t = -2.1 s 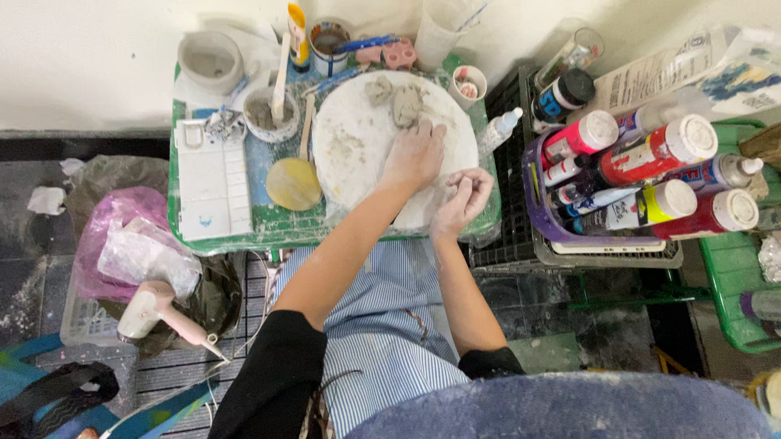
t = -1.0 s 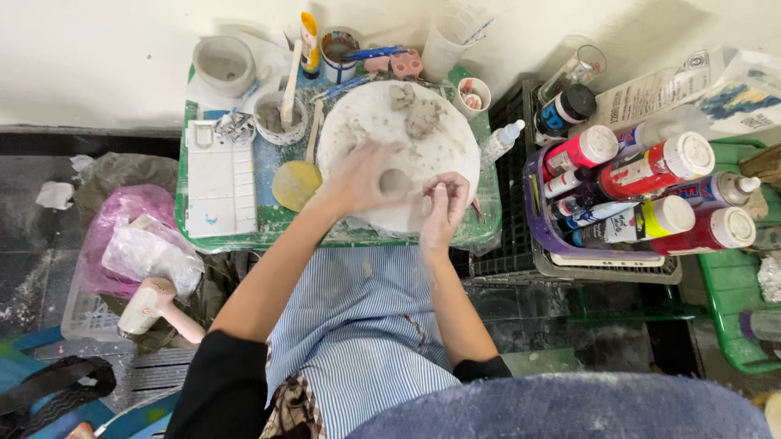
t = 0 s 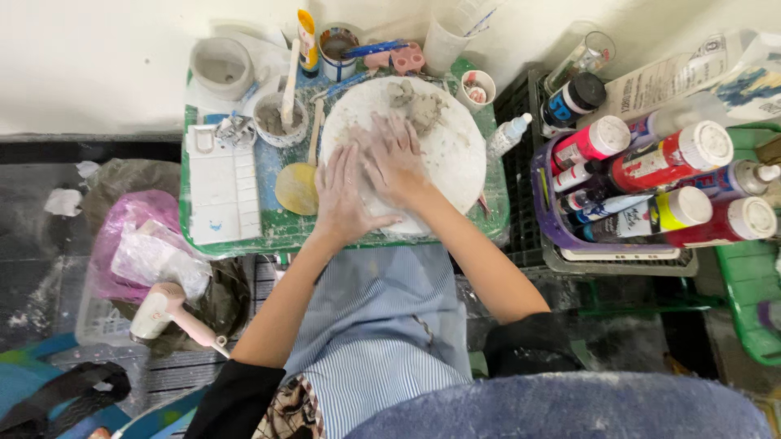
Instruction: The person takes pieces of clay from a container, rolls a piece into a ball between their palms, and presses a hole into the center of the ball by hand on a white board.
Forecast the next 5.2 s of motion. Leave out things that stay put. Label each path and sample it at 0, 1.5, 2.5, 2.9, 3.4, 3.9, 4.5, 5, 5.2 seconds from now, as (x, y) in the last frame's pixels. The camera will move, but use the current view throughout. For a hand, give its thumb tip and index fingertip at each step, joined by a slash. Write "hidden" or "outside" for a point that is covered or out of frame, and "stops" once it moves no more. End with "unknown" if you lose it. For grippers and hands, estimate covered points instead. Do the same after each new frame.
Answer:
smooth gray clay ball: hidden (402, 180) (401, 185) (406, 188) (407, 182) (405, 182) (409, 184) (420, 195) (420, 200)
left hand: (399, 223)/(352, 150) (413, 206)/(390, 153) (420, 199)/(402, 155) (406, 201)/(401, 160) (397, 188)/(396, 173) (395, 186)/(395, 170) (392, 180)/(395, 177) (397, 189)/(422, 199) (399, 191)/(417, 204)
right hand: (366, 164)/(363, 128) (446, 95)/(432, 82) (414, 188)/(412, 175) (419, 177)/(412, 173) (416, 178)/(411, 168) (411, 174)/(407, 167) (386, 203)/(392, 155) (399, 222)/(399, 159) (389, 215)/(396, 172)

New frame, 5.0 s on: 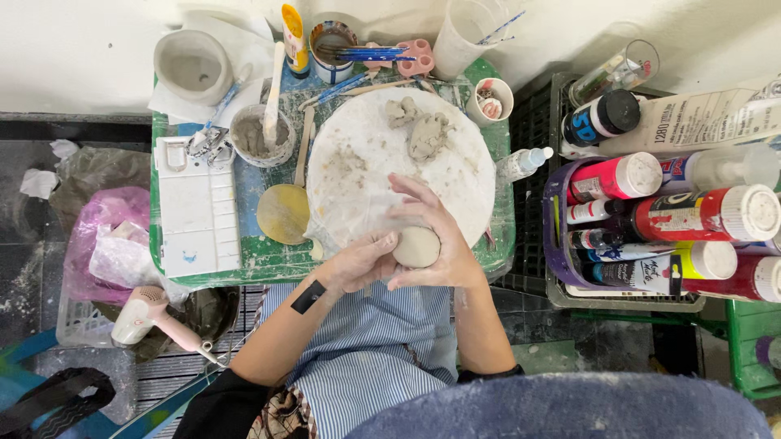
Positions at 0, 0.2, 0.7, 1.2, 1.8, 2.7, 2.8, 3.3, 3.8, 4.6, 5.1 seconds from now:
smooth gray clay ball: (416, 246) (416, 249) (416, 235) (388, 219) (376, 200) (377, 203) (376, 202) hidden hidden (381, 205) (377, 200)
left hand: (392, 233)/(419, 237) (395, 232)/(414, 240) (403, 249)/(405, 215) (380, 223)/(383, 199) (388, 228)/(367, 167) (379, 228)/(344, 174) (378, 229)/(345, 173) (385, 240)/(317, 163) (382, 239)/(312, 160) (389, 233)/(336, 171) (386, 236)/(322, 165)
right hand: (391, 288)/(394, 218) (381, 274)/(390, 230) (388, 243)/(401, 210) (387, 257)/(405, 187) (392, 223)/(392, 180) (391, 222)/(390, 178) (391, 222)/(388, 178) (347, 162)/(351, 115) (334, 179)/(325, 142) (358, 135)/(349, 104) (346, 171)/(338, 139)

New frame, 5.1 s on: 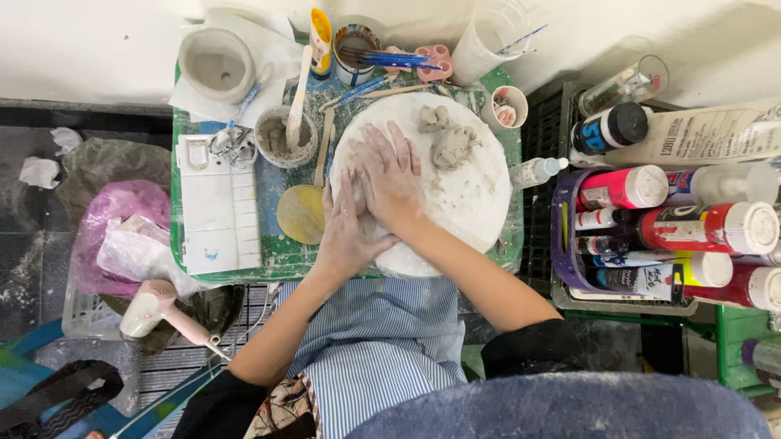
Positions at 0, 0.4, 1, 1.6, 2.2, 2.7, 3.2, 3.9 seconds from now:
smooth gray clay ball: (393, 205) (390, 202) (395, 206) (394, 209) (393, 211) (414, 231) (421, 215) (428, 209)
left hand: (401, 241)/(340, 170) (408, 228)/(386, 181) (409, 226)/(400, 163) (405, 240)/(387, 173) (399, 236)/(382, 195) (426, 264)/(407, 206) (442, 231)/(439, 199) (435, 232)/(439, 182)
right hand: (363, 176)/(356, 145) (452, 193)/(451, 172) (456, 205)/(461, 187) (433, 211)/(431, 191) (415, 227)/(411, 195) (427, 234)/(416, 215) (431, 217)/(426, 199) (436, 219)/(432, 193)

